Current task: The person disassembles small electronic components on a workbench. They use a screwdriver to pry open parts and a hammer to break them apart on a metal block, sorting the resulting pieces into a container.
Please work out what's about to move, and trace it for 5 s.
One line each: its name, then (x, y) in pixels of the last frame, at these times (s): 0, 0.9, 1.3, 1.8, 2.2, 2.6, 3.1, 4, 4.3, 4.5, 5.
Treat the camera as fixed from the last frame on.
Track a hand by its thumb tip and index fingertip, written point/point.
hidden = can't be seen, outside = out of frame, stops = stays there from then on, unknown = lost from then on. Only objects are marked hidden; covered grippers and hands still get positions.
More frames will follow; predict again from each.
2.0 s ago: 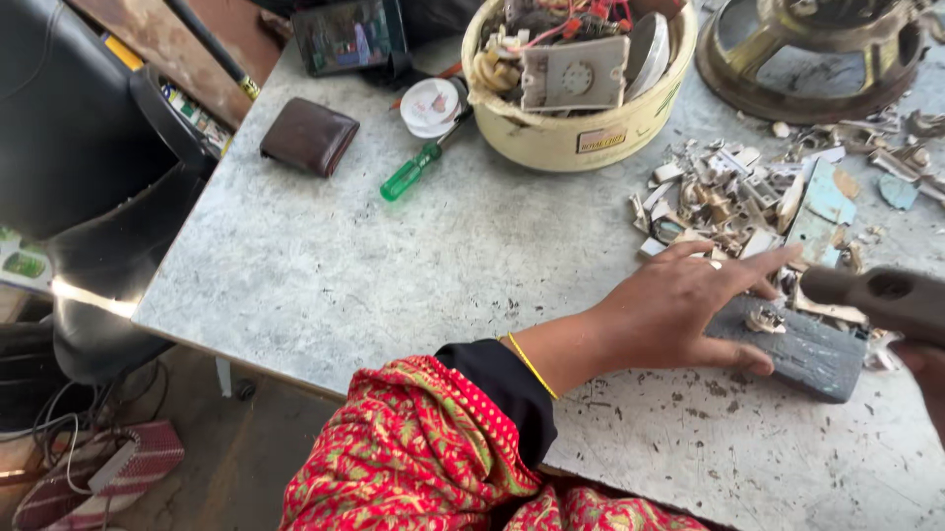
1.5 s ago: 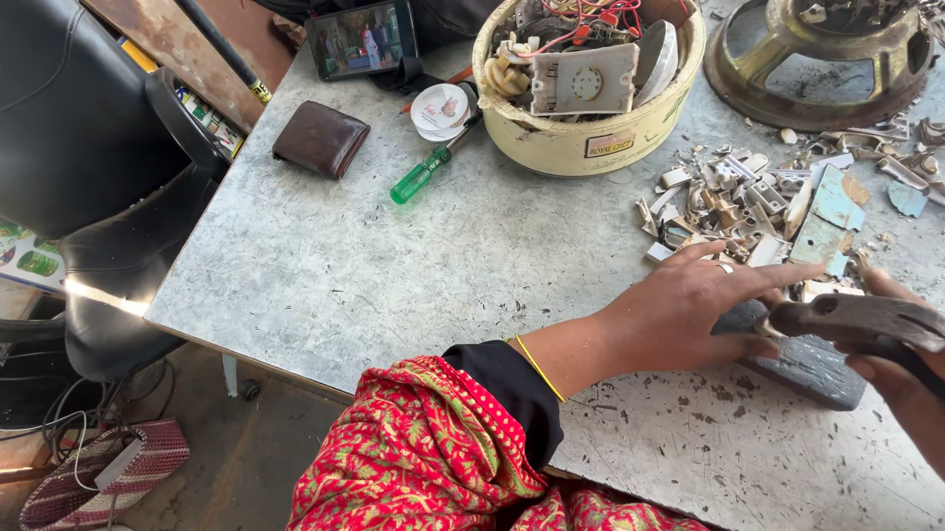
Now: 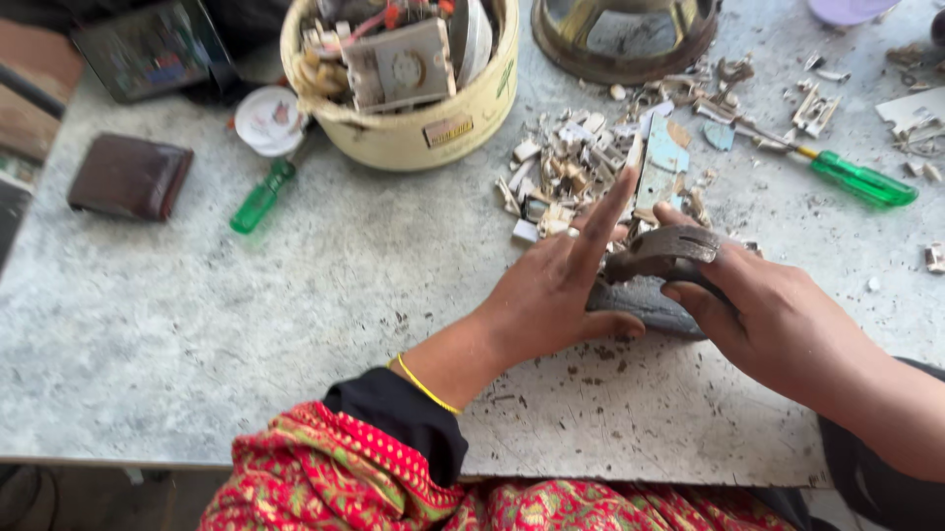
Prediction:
claw hammer with black handle: (672, 249) (663, 253) (673, 254) (698, 222) (759, 200) (751, 196) (724, 234) (688, 252) (678, 248) (719, 236) (750, 219)
left hand: (644, 343)/(621, 175) (645, 336)/(619, 170) (649, 334)/(622, 164) (646, 338)/(621, 172) (638, 308)/(641, 263) (646, 294)/(670, 256) (660, 330)/(648, 193) (659, 343)/(634, 176) (658, 337)/(619, 166) (661, 341)/(625, 163) (656, 336)/(616, 164)
right hand: (677, 298)/(665, 229) (678, 291)/(674, 256) (692, 296)/(672, 231) (727, 288)/(725, 248) (745, 240)/(707, 213) (737, 233)/(741, 181) (731, 266)/(732, 194) (688, 285)/(672, 242) (685, 289)/(675, 235) (678, 289)/(673, 223) (715, 266)/(687, 224)

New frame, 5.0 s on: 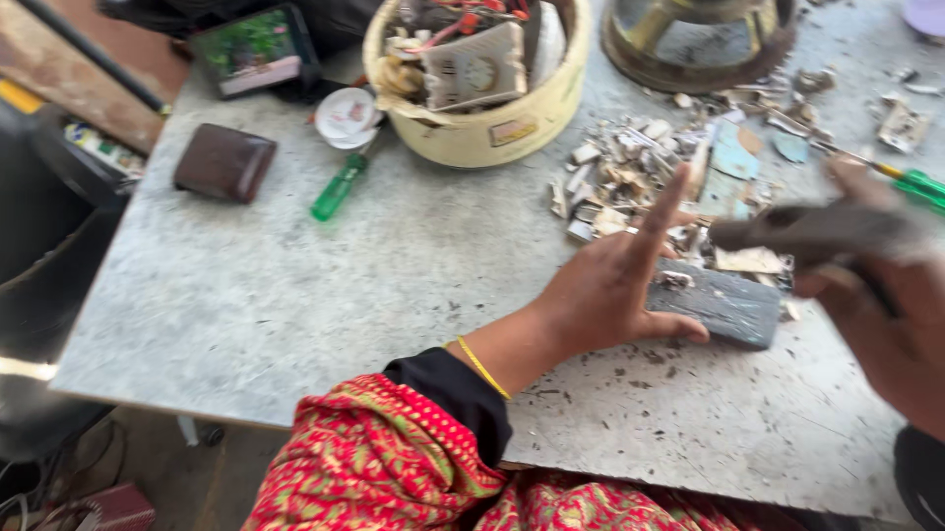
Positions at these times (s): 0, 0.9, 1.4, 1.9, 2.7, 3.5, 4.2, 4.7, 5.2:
claw hammer with black handle: (812, 233) (854, 206) (836, 235) (807, 248) (736, 245) (737, 266) (902, 211) stops
small white plastic and metal switch part: (676, 280) (676, 280) (684, 281) (671, 279) hidden hidden (704, 271) (727, 282) (719, 276)
left hand: (705, 348)/(674, 172) (704, 346)/(674, 170) (681, 301)/(684, 268) (681, 323)/(683, 244) (695, 334)/(682, 174) (696, 335)/(696, 185) (690, 281)/(699, 262) (709, 299)/(711, 286) (712, 291)/(688, 277)
right hand: (771, 279)/(744, 235) (768, 266)/(762, 192) (791, 284)/(805, 190) (768, 304)/(780, 216) (737, 295)/(718, 222) (740, 309)/(724, 255) (781, 252)/(778, 207) (725, 309)/(724, 277) (724, 287)/(728, 267)

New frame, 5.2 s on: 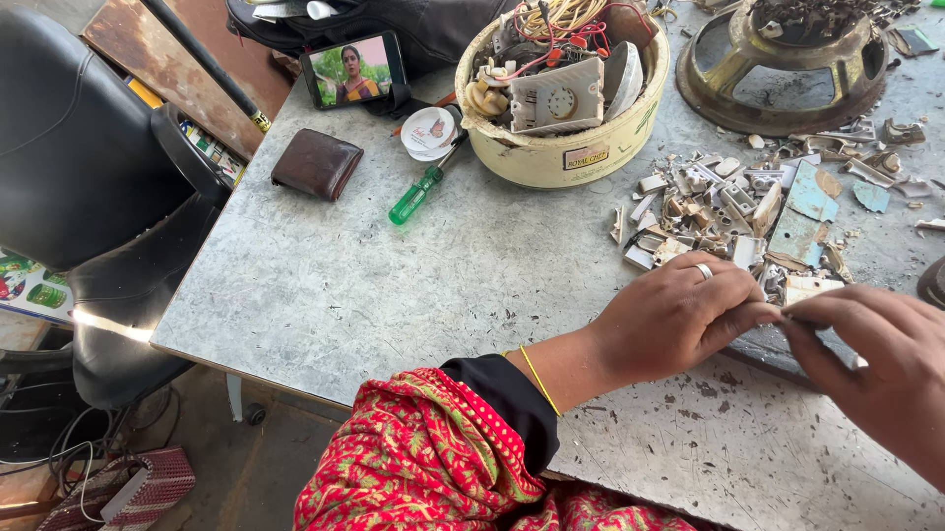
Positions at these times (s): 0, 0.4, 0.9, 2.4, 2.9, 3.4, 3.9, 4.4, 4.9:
small white plastic and metal switch part: (781, 313) (786, 320) (770, 325) (779, 322) (777, 320) (778, 323) (789, 326) (789, 328) (758, 295)
left hand: (773, 326)/(747, 309) (777, 331)/(762, 313) (769, 322)/(757, 309) (765, 338)/(767, 307) (763, 335)/(758, 316) (769, 332)/(761, 312) (780, 336)/(769, 315) (779, 340)/(767, 319) (761, 311)/(749, 302)
right hand: (786, 325)/(792, 305) (782, 338)/(786, 311) (780, 346)/(788, 316) (798, 345)/(793, 321) (809, 314)/(802, 302) (793, 343)/(798, 321) (804, 346)/(810, 323) (804, 353)/(811, 329) outside/(731, 494)

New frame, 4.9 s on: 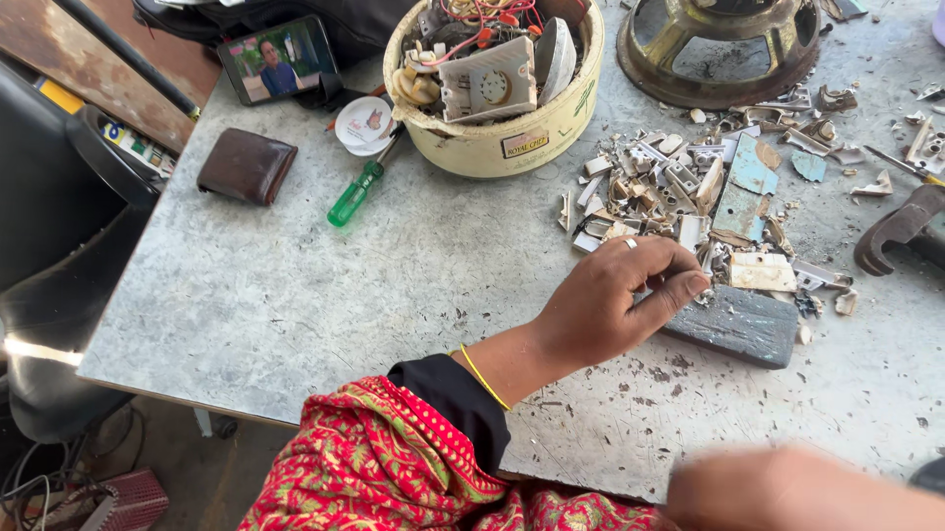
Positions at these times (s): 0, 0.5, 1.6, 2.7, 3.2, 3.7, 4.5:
small white plastic and metal switch part: (700, 274) (687, 271) (704, 284) (716, 292) (715, 298) (720, 301) (723, 304)
left hand: (704, 291)/(693, 282) (687, 279)/(675, 273) (701, 295)/(694, 278) (705, 312)/(703, 287) (709, 315)/(704, 294) (710, 316)/(706, 301) (707, 319)/(719, 294)
right hand: (710, 517)/(689, 470) (726, 448)/(722, 435) (756, 384)/(750, 358) (735, 310)/(731, 286) (725, 321)/(735, 300) stops

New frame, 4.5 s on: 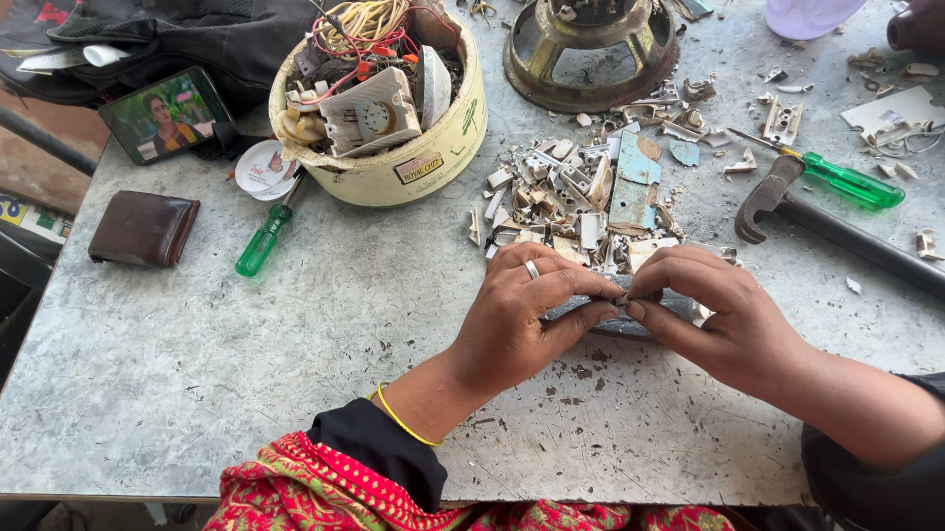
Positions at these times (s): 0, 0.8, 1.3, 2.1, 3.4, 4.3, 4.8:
small white plastic and metal switch part: (622, 299) (625, 303) (591, 289) stops
left hand: (607, 316)/(612, 292) (604, 322)/(612, 305) (583, 305)/(582, 286) (598, 316)/(594, 291) (590, 307)/(594, 271) (592, 311)/(598, 276) (591, 314)/(596, 279)
right hand: (633, 319)/(636, 299) (639, 309)/(623, 319) (694, 258)/(701, 238) (630, 322)/(607, 297) (645, 2)/outside (646, 13)/(649, 2) (639, 14)/outside

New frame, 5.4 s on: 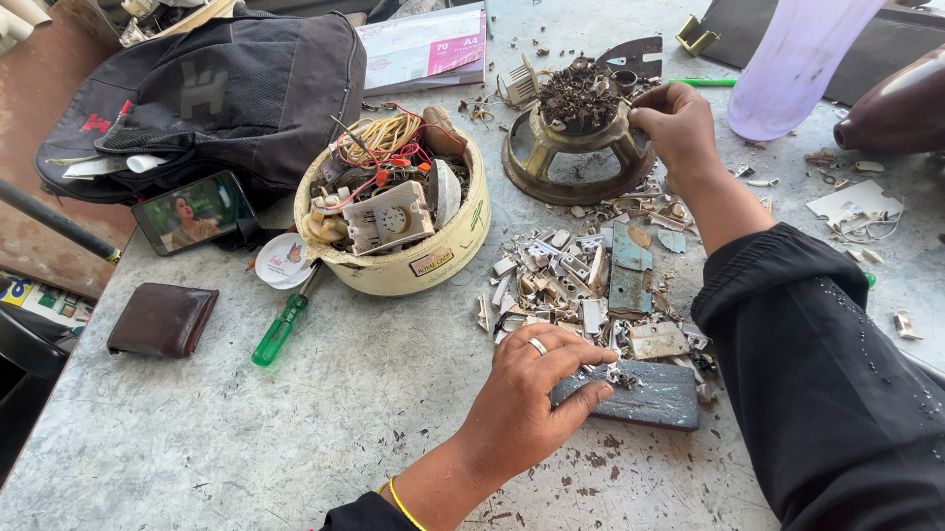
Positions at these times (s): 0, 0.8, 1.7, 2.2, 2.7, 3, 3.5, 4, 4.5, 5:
claw hammer with black handle: (750, 285) (750, 285) (750, 285) (750, 285) (750, 285) (750, 285) (750, 285) (750, 285) (763, 270) (699, 357)
small white plastic and metal switch part: (614, 373) (611, 373) (622, 381) (642, 380) (655, 388) (654, 380) (637, 378) (637, 375) (610, 372) (606, 376)
left hand: (609, 396)/(611, 359) (607, 395)/(610, 360) (622, 371)/(606, 317) (636, 398)/(634, 379) (644, 404)/(635, 391) (641, 399)/(634, 385) (629, 387)/(629, 370) (627, 398)/(628, 376) (607, 385)/(599, 371) (603, 391)/(596, 379)
right hand: (633, 114)/(636, 103) (632, 108)/(636, 102) (672, 244)/(663, 239) (677, 369)/(667, 357) (677, 383)/(684, 367) (677, 369)/(679, 368) (659, 391)/(657, 371) (662, 379)/(656, 356) (789, 302)/(801, 275) (728, 372)/(715, 336)

